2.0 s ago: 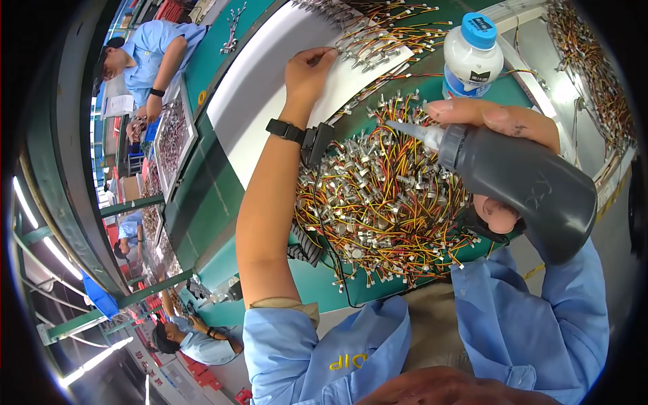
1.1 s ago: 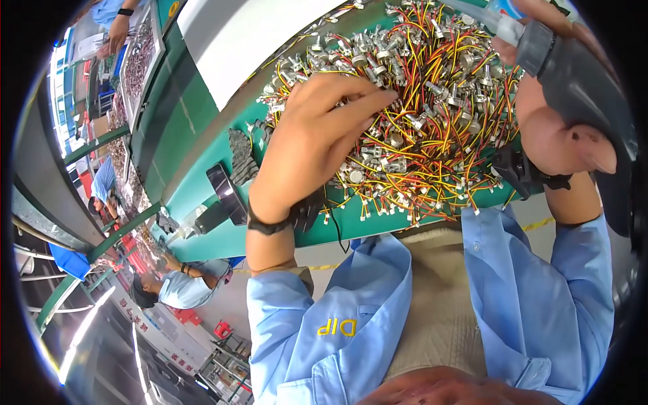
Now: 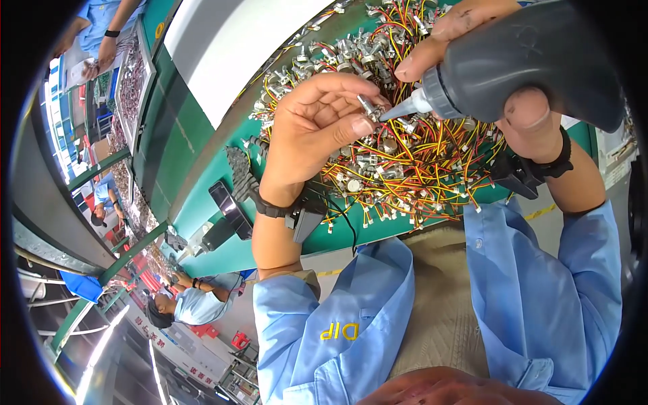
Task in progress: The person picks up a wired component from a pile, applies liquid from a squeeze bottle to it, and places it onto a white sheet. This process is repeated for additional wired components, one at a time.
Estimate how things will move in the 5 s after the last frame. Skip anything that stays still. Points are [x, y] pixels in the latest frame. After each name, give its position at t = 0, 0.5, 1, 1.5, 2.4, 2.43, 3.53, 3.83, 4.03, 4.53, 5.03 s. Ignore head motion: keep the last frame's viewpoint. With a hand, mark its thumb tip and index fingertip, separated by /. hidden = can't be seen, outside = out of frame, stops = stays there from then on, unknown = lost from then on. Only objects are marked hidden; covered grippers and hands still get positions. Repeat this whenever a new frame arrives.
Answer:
dark grey squeeze bottle: [516, 66] [513, 71] [520, 83] [524, 88] [523, 86] [524, 87] [600, 115] hidden hidden hidden hidden
wired metal potentiometer: [372, 111] [370, 116] [369, 117] [371, 117] [371, 118] [371, 118] [345, 124] outside outside outside hidden
left hand: [367, 124]/[367, 84] [363, 129]/[363, 93] [364, 130]/[364, 94] [364, 131]/[364, 96] [364, 132]/[364, 97] [364, 132]/[364, 96] [332, 133]/[337, 106] [220, 12]/[228, 4] outside outside [289, 5]/outside
right hand: [501, 115]/[496, 63] [496, 115]/[454, 12] [516, 197]/[452, 42] [520, 203]/[455, 43] [501, 203]/[453, 48] [502, 203]/[454, 48] [577, 209]/[534, 18] unknown

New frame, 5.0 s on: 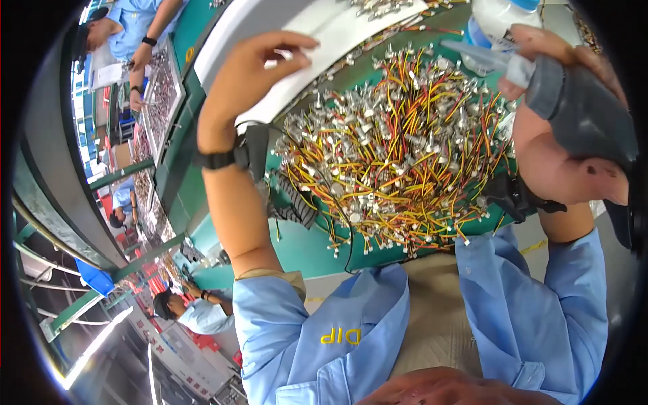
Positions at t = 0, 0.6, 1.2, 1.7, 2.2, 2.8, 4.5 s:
dark grey squeeze bottle: [582, 116] [552, 109] [521, 128] [545, 126] [509, 122] [401, 171] [470, 150]
wired metal potentiometer: hidden [340, 187] [342, 187] [277, 192] [370, 169] [370, 165] [367, 162]
left hand: [307, 59]/[312, 47] [331, 209]/[326, 196] [335, 196]/[330, 181] [274, 195]/[278, 186] [364, 164]/[378, 158] [355, 163]/[364, 153] [358, 172]/[362, 148]
right hand: [610, 178]/[562, 29] [565, 175]/[543, 74] [546, 197]/[514, 95] [555, 180]/[482, 56] [529, 163]/[443, 54] [379, 186]/[367, 134] [459, 218]/[423, 114]

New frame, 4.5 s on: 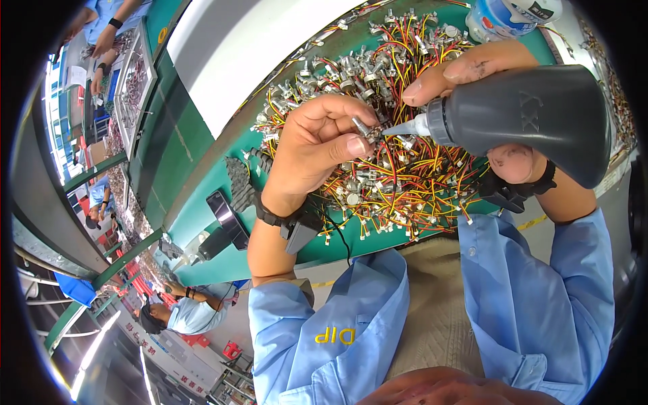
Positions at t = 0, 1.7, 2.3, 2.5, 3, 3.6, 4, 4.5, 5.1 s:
dark grey squeeze bottle: [521, 113] [521, 118] [524, 121] [522, 118] [544, 107] hidden hidden hidden [603, 91]
wired metal potentiometer: [370, 134] [369, 135] [369, 135] [369, 135] [364, 131] outside outside outside hidden
right hand: [506, 195]/[464, 67] [505, 206]/[466, 74] [506, 206]/[468, 74] [501, 204]/[463, 69] [522, 189]/[487, 44] unknown

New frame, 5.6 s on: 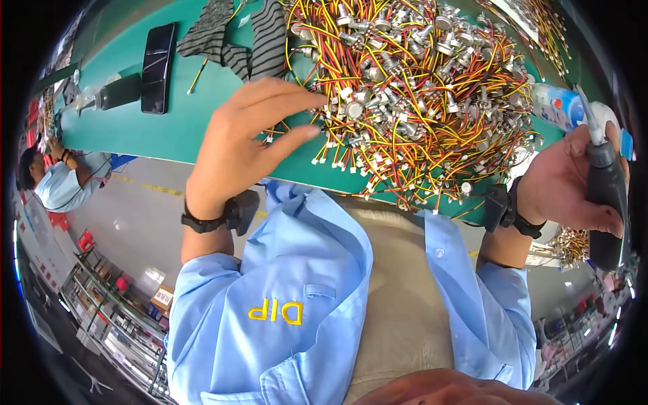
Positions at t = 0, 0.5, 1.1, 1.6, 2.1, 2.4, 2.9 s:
dark grey squeeze bottle: [605, 197] [603, 200] [606, 199] [606, 184] [546, 118] [539, 117] [586, 179]
wired metal potentiometer: hidden [347, 99] outside [468, 56] [474, 76] [477, 73] [477, 82]
left hand: [319, 127]/[326, 106] [325, 121]/[333, 107] outside [469, 13]/[480, 41] [479, 58]/[481, 67] [473, 69]/[479, 74] [469, 81]/[478, 70]
right hand: [614, 251]/[624, 160] [608, 250]/[624, 155] [610, 240]/[623, 153] [599, 177]/[623, 144] [479, 104]/[560, 71] [485, 99]/[557, 76] [588, 263]/[591, 127]

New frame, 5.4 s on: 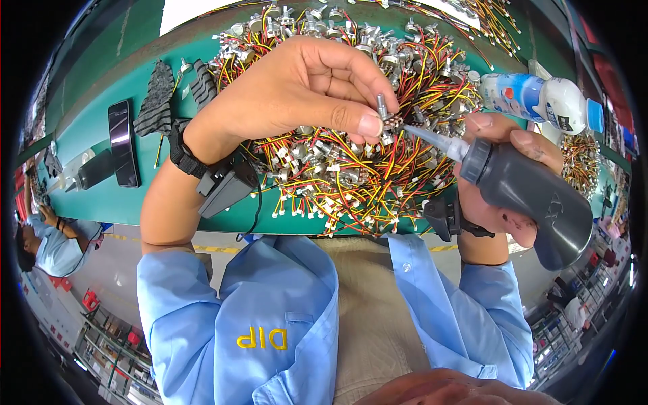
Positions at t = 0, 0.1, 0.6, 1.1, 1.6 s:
right hand: [523, 276]/[524, 134] [522, 272]/[524, 131] [519, 269]/[524, 137] [524, 266]/[537, 139] [509, 277]/[527, 146]

